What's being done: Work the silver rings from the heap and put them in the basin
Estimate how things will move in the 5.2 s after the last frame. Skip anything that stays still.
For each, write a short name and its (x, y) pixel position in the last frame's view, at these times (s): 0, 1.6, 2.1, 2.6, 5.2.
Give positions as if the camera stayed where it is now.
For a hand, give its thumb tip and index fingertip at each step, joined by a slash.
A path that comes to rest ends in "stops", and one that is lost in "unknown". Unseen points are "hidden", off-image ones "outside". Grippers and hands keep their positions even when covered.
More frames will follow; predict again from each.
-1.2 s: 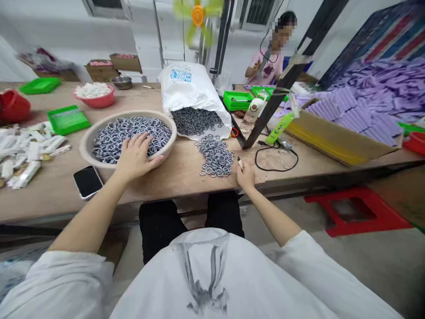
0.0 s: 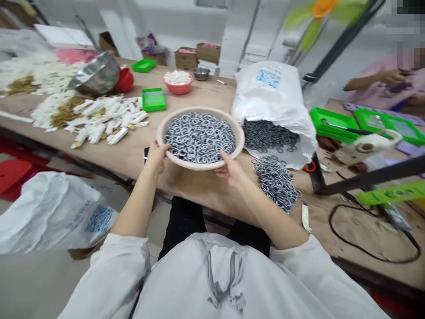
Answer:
beige plastic basin: (201, 138) hidden hidden (208, 167) hidden
lilac smartphone: (146, 156) (151, 151) (138, 147) stops
open white woven sack: (60, 213) (60, 213) (60, 213) (16, 237) (77, 241)
shallow cardboard box: (83, 251) (83, 251) (83, 251) (83, 251) (135, 225)
batch of silver rings: (200, 137) hidden hidden (196, 168) hidden

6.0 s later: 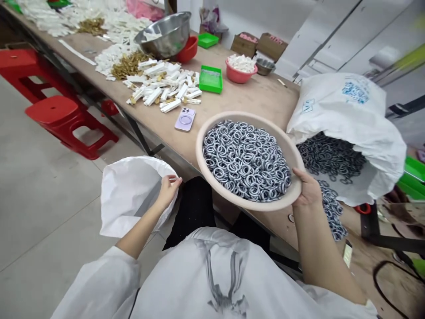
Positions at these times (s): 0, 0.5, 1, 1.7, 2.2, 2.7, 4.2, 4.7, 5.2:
beige plastic basin: (250, 161) (234, 155) (210, 159) (155, 204) (183, 211) (187, 213) (178, 207) (177, 206) (172, 206)
open white woven sack: (126, 195) (133, 198) (133, 198) (131, 187) (131, 181) (140, 176) (139, 190) (138, 191) (141, 183)
batch of silver rings: (246, 160) (229, 156) (206, 160) (152, 206) (179, 213) (183, 215) (172, 209) (171, 209) (167, 207)
right hand: (290, 170)/(291, 161) (270, 166)/(272, 151) (248, 163)/(250, 144) (194, 191)/(191, 168) (214, 204)/(212, 185) (219, 208)/(217, 188) (202, 190)/(200, 176) (200, 188)/(199, 175) (194, 186)/(193, 176)

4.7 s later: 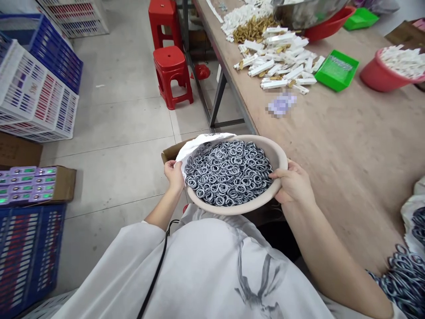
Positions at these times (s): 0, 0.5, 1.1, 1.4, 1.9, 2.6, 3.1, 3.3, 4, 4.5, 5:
beige plastic basin: (235, 175) (234, 171) (232, 168) (228, 165) (227, 168) (225, 164) (223, 164) (223, 164) (219, 164) (226, 164) (220, 162)
batch of silver rings: (228, 173) (226, 169) (221, 165) (217, 163) (219, 165) (214, 161) (211, 159) (210, 160) (209, 159) (218, 167) (202, 164)
left hand: (180, 162)/(175, 163) (189, 159)/(182, 158) (189, 159)/(184, 157) (191, 160)/(185, 157) (195, 161)/(190, 159) (190, 156)/(186, 156) (190, 158)/(185, 153) (190, 158)/(185, 152) (191, 159)/(188, 154) (186, 157)/(184, 150) (189, 160)/(186, 153)
right hand: (271, 172)/(276, 160) (267, 165)/(270, 157) (260, 159)/(265, 152) (253, 155)/(259, 149) (251, 160)/(256, 139) (234, 147)/(246, 156) (224, 144)/(234, 152) (224, 144)/(234, 152) (214, 142)/(226, 148) (230, 153)/(244, 160) (201, 139)/(216, 142)

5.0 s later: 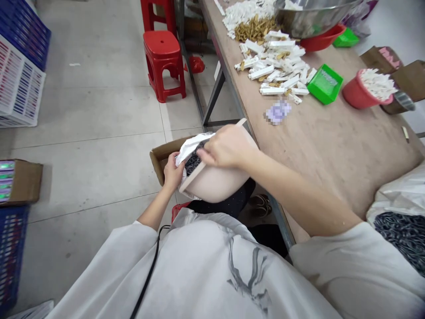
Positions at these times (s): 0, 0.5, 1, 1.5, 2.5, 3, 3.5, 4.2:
beige plastic basin: (218, 167) (229, 163) (227, 159) (225, 157) (253, 178) (351, 174) (377, 156) (377, 156)
open white woven sack: (190, 154) (195, 152) (193, 156) (191, 154) (196, 150) (204, 156) (203, 156) (239, 143)
batch of silver rings: (193, 163) (203, 163) (194, 159) stops
left hand: (182, 160)/(179, 152) (181, 158)/(178, 152) (185, 159)/(181, 152) (189, 161)/(182, 151) (208, 169)/(203, 156) (220, 186)/(213, 174) (219, 182)/(216, 181) (260, 217)/(258, 218)
right hand: (200, 143)/(214, 145) (226, 154)/(238, 159) (202, 155)/(217, 155) (212, 164)/(224, 162) (271, 207)/(280, 199) (352, 230)/(329, 224) (286, 220)/(285, 219) (269, 274)/(273, 264)

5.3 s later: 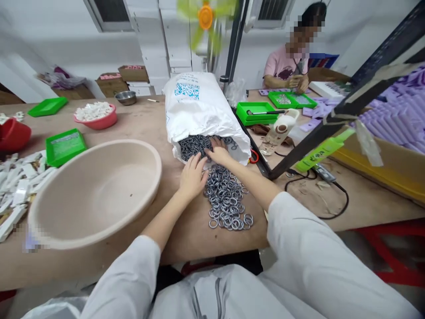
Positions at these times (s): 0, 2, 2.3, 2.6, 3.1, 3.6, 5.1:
small cream-handled knife: (266, 215) hidden hidden hidden hidden hidden (231, 217)
heap of silver rings: (206, 149) (214, 163) (217, 168) (216, 166) (210, 169) (207, 173) (208, 184)
left hand: (204, 174)/(203, 161) (198, 156)/(190, 149) (197, 155)/(189, 148) (199, 155)/(194, 148) (196, 155)/(195, 149) (198, 184)/(200, 180) (192, 231)/(191, 223)

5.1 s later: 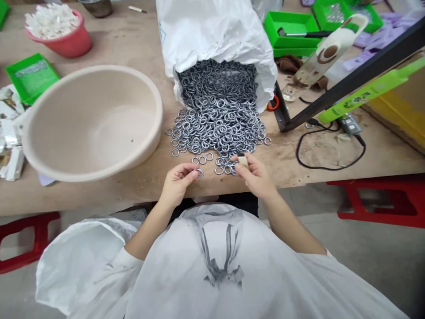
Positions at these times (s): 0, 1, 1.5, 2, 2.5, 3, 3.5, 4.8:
small cream-handled knife: (242, 160) (209, 169) (203, 182) (210, 163) (196, 159) (198, 171) (203, 169) (206, 157)
silver ring: (199, 172) (194, 172) (197, 175) (194, 183) (175, 184) hidden hidden hidden
silver ring: (196, 160) (196, 160) (196, 160) (196, 160) (191, 158) (191, 182) (188, 181) (184, 181)
left hand: (199, 172)/(197, 167) (198, 171)/(199, 181) (198, 171)/(197, 184) (194, 181)/(197, 190) (177, 177)/(179, 177) (194, 173)/(194, 184) (188, 170)/(188, 187) (184, 175)/(189, 174)
right hand: (236, 164)/(233, 159) (195, 170)/(193, 170) (197, 187)/(213, 190) (200, 163)/(204, 160) (196, 162)/(191, 154) (189, 186)/(193, 178) (192, 174)/(202, 178) (203, 161)/(207, 156)

